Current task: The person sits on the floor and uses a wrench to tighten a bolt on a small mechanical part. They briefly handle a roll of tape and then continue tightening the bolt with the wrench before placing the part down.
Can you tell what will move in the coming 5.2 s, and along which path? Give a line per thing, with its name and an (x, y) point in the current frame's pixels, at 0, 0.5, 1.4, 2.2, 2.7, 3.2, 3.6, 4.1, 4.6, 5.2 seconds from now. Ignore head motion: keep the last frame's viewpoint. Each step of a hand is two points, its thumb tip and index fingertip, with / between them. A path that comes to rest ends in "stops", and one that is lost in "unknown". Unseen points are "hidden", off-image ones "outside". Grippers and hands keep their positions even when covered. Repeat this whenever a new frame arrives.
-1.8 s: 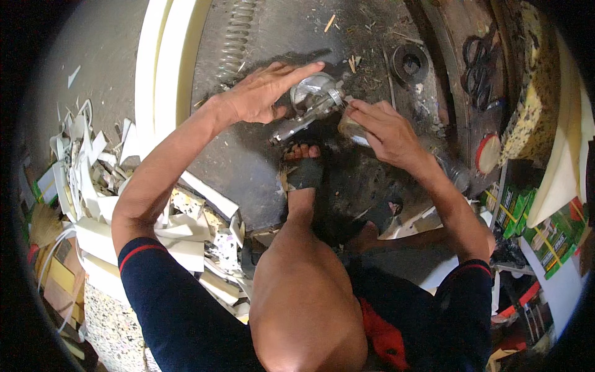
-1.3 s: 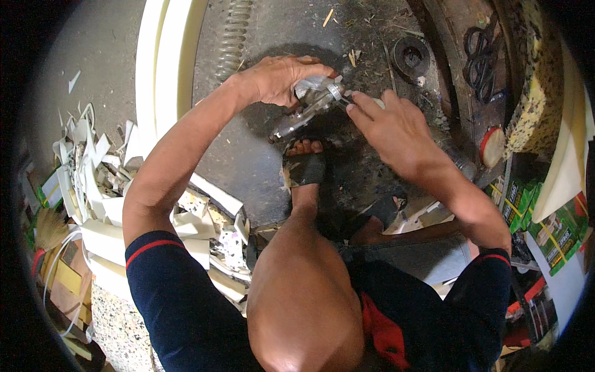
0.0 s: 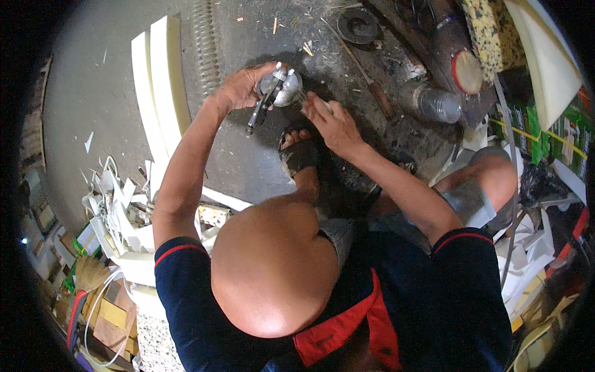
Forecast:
metal spray gun with cup: (279, 88) (286, 98) (276, 90) (278, 89) (275, 71) (265, 93) stops
roll of clear packing tape: (322, 108) (334, 110) hidden hidden hidden (308, 120) stops
long knife with wooden handle: (366, 77) (366, 77) (366, 77) (366, 77) (366, 77) (366, 77) (360, 63) hidden hidden (319, 89)
left hand: (272, 86)/(282, 71) (270, 104)/(284, 65) (260, 101)/(284, 66) (270, 82)/(269, 83) (284, 62)/(281, 66) (274, 116)/(274, 120) (310, 109)/(294, 108) (317, 111)/(301, 104) stops
right hand: (323, 121)/(304, 102) (337, 125)/(319, 108) (311, 118)/(301, 100) (308, 126)/(300, 102) (288, 131)/(296, 93) (316, 104)/(315, 91) (374, 91)/(378, 79) (363, 104)/(355, 96) (357, 88)/(343, 82) (350, 90)/(341, 84)

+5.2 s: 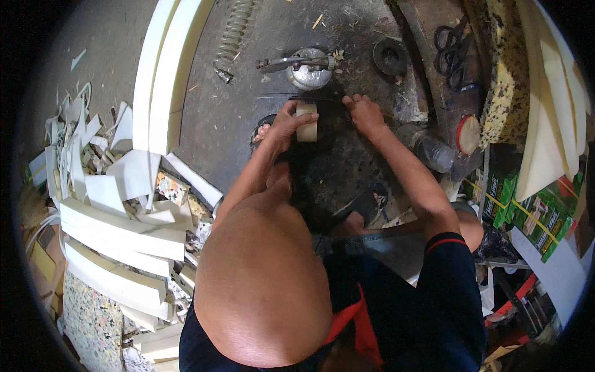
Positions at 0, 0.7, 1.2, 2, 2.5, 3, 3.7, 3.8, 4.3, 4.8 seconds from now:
roll of clear packing tape: (306, 123) (249, 127) (43, 115) (472, 203) (435, 167) (433, 177) (422, 167) (423, 168) (427, 176) (438, 175)
long knife with wooden handle: (325, 98) (360, 85) (406, 172) stops
left hand: (317, 115)/(306, 104) (242, 126)/(236, 106) unknown
right hand: (353, 110)/(347, 102) (359, 115)/(365, 102) (419, 104)/(434, 74) (528, 185)/(522, 148) (463, 132)/(461, 128) (476, 144)/(478, 144) (462, 141)/(470, 137) (462, 141)/(471, 137) (473, 145)/(485, 144) (470, 156)/(480, 143)

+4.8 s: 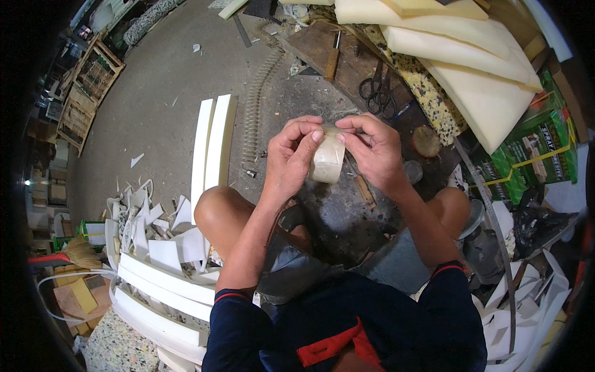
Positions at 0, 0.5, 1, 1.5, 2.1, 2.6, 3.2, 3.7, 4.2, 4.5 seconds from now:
roll of clear packing tape: (326, 154) (333, 150) (330, 156) (325, 164) (332, 163) (331, 157) (331, 168) (309, 154) (360, 76) (357, 63)
left hand: (319, 133)/(323, 134) (332, 146)/(327, 130) (326, 146)/(326, 129) (325, 147)/(324, 144) (324, 152)/(321, 149) (330, 154)/(318, 128) (318, 160)/(328, 144) (292, 156)/(300, 135) (209, 122)/(210, 115) (283, 133)/(280, 126)
right hand: (341, 136)/(339, 126) (343, 134)/(346, 129) (341, 138)/(342, 134) (339, 146)/(339, 140) (341, 147)/(345, 143) (339, 151)/(343, 148) (336, 153)/(338, 140) (318, 165)/(314, 170) (361, 91)/(365, 87) (360, 72)/(362, 68)

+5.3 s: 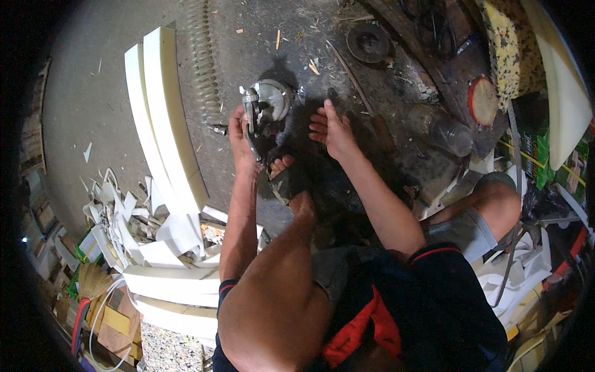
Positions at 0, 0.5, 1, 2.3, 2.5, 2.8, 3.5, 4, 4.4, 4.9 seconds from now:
left hand: (244, 113)/(249, 108) (252, 105)/(248, 93) (255, 113)/(246, 104) (249, 104)/(246, 97) (248, 104)/(246, 96) (248, 104)/(247, 97) (254, 100)/(247, 90) (251, 100)/(246, 88) (255, 99)/(244, 85) (259, 95)/(249, 80)
right hand: (326, 100)/(317, 111) (300, 94)/(300, 101) (296, 89)/(297, 96) (291, 93)/(283, 110) (302, 90)/(296, 103) (293, 84)/(286, 86) (266, 90)/(289, 79) (285, 82)/(285, 80) (288, 91)/(291, 77) (303, 79)/(289, 81)

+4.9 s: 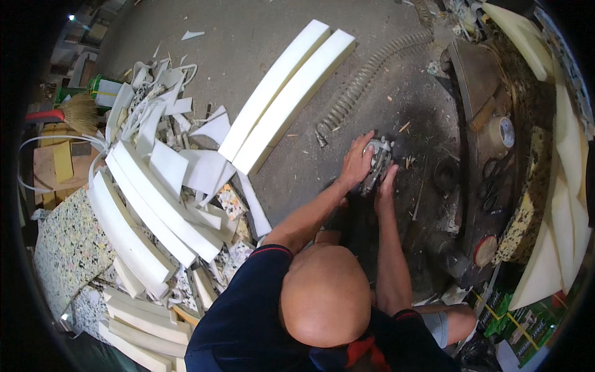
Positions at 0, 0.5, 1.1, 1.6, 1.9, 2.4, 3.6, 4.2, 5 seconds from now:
metal spray gun with cup: (377, 156) (378, 157) (373, 156) (373, 157) (378, 156) (379, 167) (394, 167) (396, 160) (410, 178)
left hand: (369, 148)/(370, 133) (369, 148)/(370, 134) (364, 145)/(367, 133) (361, 142)/(362, 131) (369, 165)/(358, 146) (350, 174)/(364, 162) (380, 150)/(396, 151) (389, 147)/(407, 144) (411, 221)/(444, 210)
right hand: (397, 163)/(382, 155) (398, 162)/(380, 155) (391, 151)/(381, 152) (396, 158)/(382, 157) (394, 169)/(390, 167) (388, 184)/(388, 177) (432, 257)/(443, 260) (447, 256)/(466, 260) (453, 278)/(475, 280)

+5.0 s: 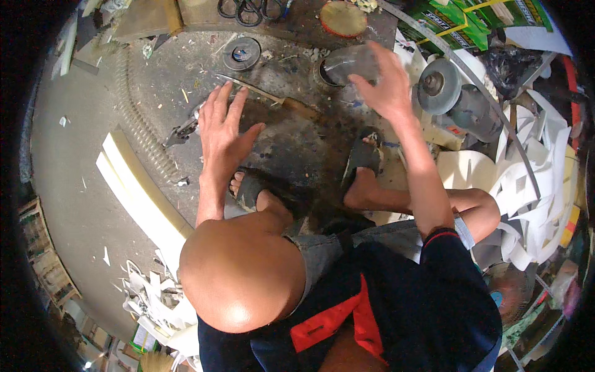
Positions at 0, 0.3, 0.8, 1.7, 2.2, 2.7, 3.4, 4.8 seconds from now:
metal spray gun with cup: (191, 126) (191, 126) (191, 126) (197, 120) (171, 133) stops
clear cut plastic bottle: (353, 63) (389, 103) hidden hidden hidden hidden hidden hidden
white toothbrush: hidden (337, 82) (335, 81) (351, 83) (356, 78) (183, 124) (192, 135) (192, 130)
left hand: (250, 126)/(237, 87) (221, 146)/(201, 125) (194, 158)/(175, 144) (189, 129)/(180, 125) (167, 141)/(158, 139) (153, 130)/(152, 129) (154, 133)/(149, 120) (155, 133)/(145, 115)
right hand: (358, 76)/(374, 44) (389, 108)/(407, 90) (333, 89)/(343, 79) (365, 105)/(369, 99) (362, 96)/(362, 86) (190, 138)/(185, 140) (190, 146)/(187, 150) (194, 140)/(191, 145)

